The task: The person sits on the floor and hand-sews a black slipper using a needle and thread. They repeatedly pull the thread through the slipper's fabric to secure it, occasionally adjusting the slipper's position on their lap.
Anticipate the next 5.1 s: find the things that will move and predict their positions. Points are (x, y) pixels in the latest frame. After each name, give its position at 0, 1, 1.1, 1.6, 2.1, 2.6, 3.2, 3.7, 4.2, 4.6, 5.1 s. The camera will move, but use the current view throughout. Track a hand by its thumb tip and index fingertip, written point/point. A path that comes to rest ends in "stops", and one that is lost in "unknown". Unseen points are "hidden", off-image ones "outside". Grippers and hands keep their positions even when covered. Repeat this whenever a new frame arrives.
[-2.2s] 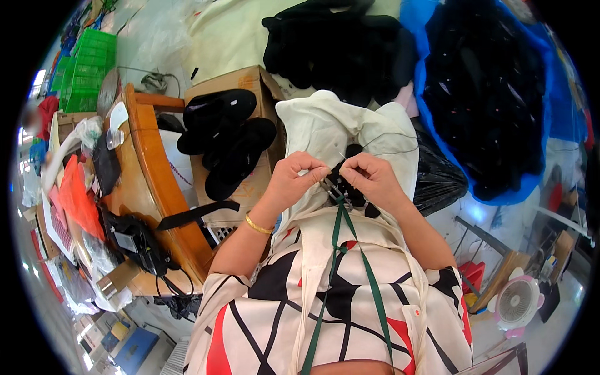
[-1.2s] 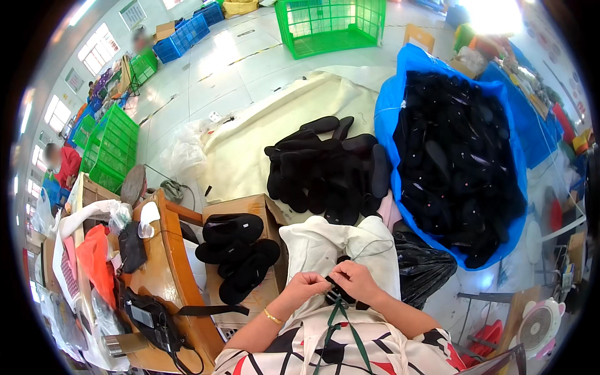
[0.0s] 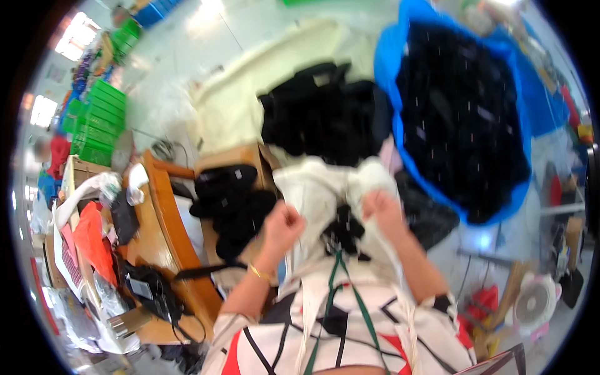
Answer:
sewing needle with black thread: (367, 199) (457, 213) (420, 219) (356, 220) (349, 218) (345, 236) (339, 242) (339, 246) (342, 253) stops
small black bow with rhinestone: hidden (362, 259) (367, 250) (352, 230) (341, 226) (337, 240) (337, 244) (337, 248) (338, 256) stops
left hand: (301, 220)/(293, 221) (357, 258)/(361, 253) (362, 250)/(364, 245) (349, 222)/(352, 232) (337, 229)/(340, 225) (327, 246)/(331, 235) (328, 249)/(334, 239) (329, 254)/(334, 244) (332, 260)/(336, 251) stops
right hand: (369, 199)/(367, 204) (468, 208)/(466, 209) (425, 216)/(423, 216) (360, 227)/(361, 224) (352, 222)/(353, 223) (354, 235)/(353, 234) (352, 247)/(345, 244) (350, 251)/(343, 248) (352, 255)/(344, 253) (353, 259)/(345, 258) (348, 258)/(345, 258)

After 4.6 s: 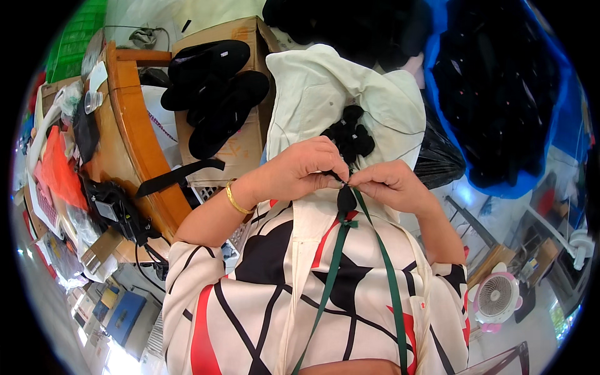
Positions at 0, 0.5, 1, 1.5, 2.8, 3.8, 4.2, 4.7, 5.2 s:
black fabric slipper: (210, 61) (210, 61) (210, 61) (210, 61) (210, 61) (229, 44) (303, 116) (306, 119) (300, 122)
sewing needle with black thread: (349, 182) (350, 181) (345, 165) (335, 185) (353, 144) (362, 131) (348, 119) (337, 122) (324, 88)
small black bow with rhinestone: (344, 186) (344, 186) (343, 162) (333, 160) (349, 149) (356, 135) (342, 128) (325, 120) (311, 131)
left hand: (335, 186)/(344, 180) (337, 187)/(345, 179) (337, 173)/(340, 164) (337, 164)/(337, 155) (340, 149)/(344, 151) (242, 43)/(221, 50) (296, 109)/(294, 124) (317, 127)/(314, 128) (310, 116)/(309, 121)
right hand: (361, 188)/(351, 184) (355, 186)/(351, 184) (349, 170)/(348, 153) (340, 191)/(340, 189) (357, 148)/(355, 141) (359, 138)/(355, 134) (344, 128)/(342, 121) (336, 128)/(336, 122) (327, 89)/(331, 84)

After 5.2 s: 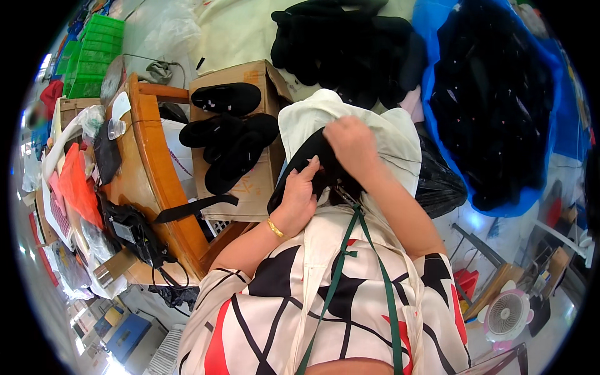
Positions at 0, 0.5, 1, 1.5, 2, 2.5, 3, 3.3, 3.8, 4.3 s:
black fabric slipper: (307, 163) (312, 159) (312, 159) (310, 165) (309, 162) (308, 164) (311, 166) (308, 152) (355, 163) (355, 166)
sewing needle with black thread: (326, 132) (331, 161) (328, 163) (331, 168) (330, 169) (323, 159) (330, 159) (352, 160) (519, 217) (520, 230)
small black bow with rhinestone: (317, 171) hidden hidden hidden hidden hidden hidden (329, 165) (356, 179) (348, 179)
left hand: (315, 158)/(314, 162) (321, 156)/(317, 158) (320, 157)/(316, 158) (325, 164)/(324, 157) (320, 161)/(319, 160) (321, 164)/(323, 160) (332, 174)/(334, 171) (339, 177)/(328, 171) (353, 189)/(355, 176) (359, 187)/(342, 183)
right hand: (329, 132)/(332, 128) (338, 170)/(337, 168) (338, 173)/(335, 169) (336, 172)/(334, 174) (336, 174)/(334, 171) (330, 165)/(333, 158) (331, 161)/(333, 159) (354, 159)/(355, 162) (530, 221)/(526, 225) (530, 230)/(528, 230)

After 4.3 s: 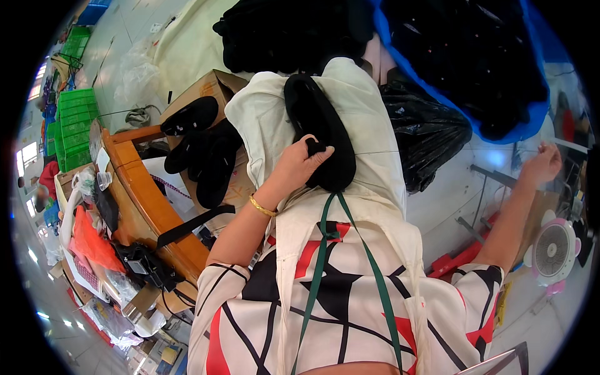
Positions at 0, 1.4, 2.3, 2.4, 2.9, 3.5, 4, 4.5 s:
black fabric slipper: (321, 131) hidden (315, 122) (315, 122) (315, 122) (312, 133) (309, 136) (308, 138)
sewing needle with black thread: (542, 148) (328, 159) (341, 162) (341, 163) (336, 164) (320, 158) (309, 167) (510, 119)
small black bow with rhinestone: (317, 147) hidden (334, 159) (334, 159) (334, 161) (314, 160) (307, 172) (310, 183)
right hand: (552, 145)/(550, 146) (339, 165)/(337, 162) (340, 165)/(339, 165) (340, 165)/(338, 165) (342, 165)/(335, 155) (326, 159)/(322, 154) (315, 164)/(315, 161) (529, 114)/(532, 135)

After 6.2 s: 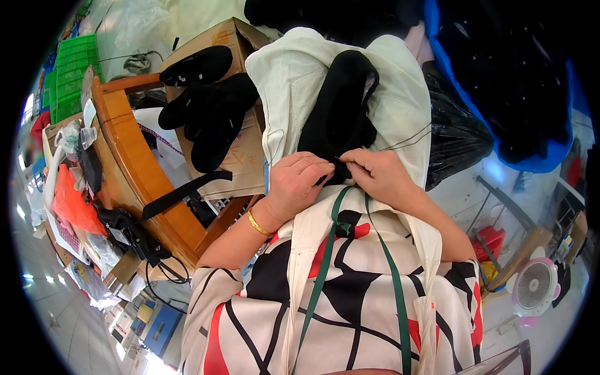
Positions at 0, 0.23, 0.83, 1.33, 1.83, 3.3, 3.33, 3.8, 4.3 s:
sewing needle with black thread: (338, 159) (337, 159) (336, 159) (328, 146) (369, 106) (340, 163) (340, 164) (335, 160) (324, 153)
right hand: (352, 165)/(346, 160) (346, 163)/(344, 159) (345, 161)/(343, 155) (334, 147)/(335, 141) (379, 93)/(373, 102) (353, 171)/(347, 163) (354, 171)/(347, 163) (342, 167)/(345, 163) (335, 157)/(336, 150)

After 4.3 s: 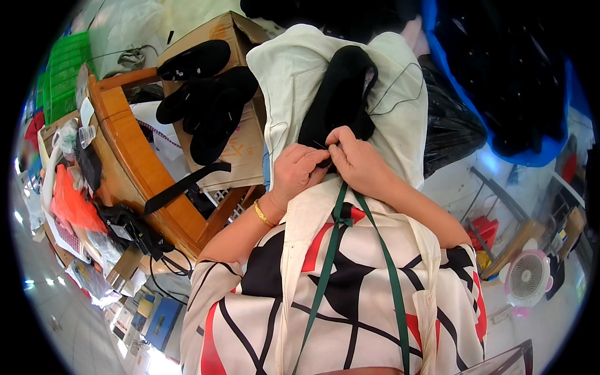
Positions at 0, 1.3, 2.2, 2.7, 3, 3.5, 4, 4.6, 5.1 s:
black fabric slipper: (338, 107) (340, 109) (338, 107) (286, 94) (302, 109) (303, 103) stops
sewing needle with black thread: (322, 145) hidden hidden (571, 123) (519, 108) (303, 74) (313, 71) (339, 60) (323, 98)
small black bow with rhinestone: (328, 157) (331, 154) (336, 146) (256, 94) (285, 84) (297, 87) (303, 88) (298, 80) (300, 84)
left hand: (324, 164)/(327, 155) (324, 160)/(323, 151) (318, 165)/(292, 151) (239, 61)/(250, 41) (278, 44)/(269, 41) (295, 100)/(289, 90) (297, 99)/(291, 93) (297, 92)/(291, 74) (296, 92)/(290, 75)

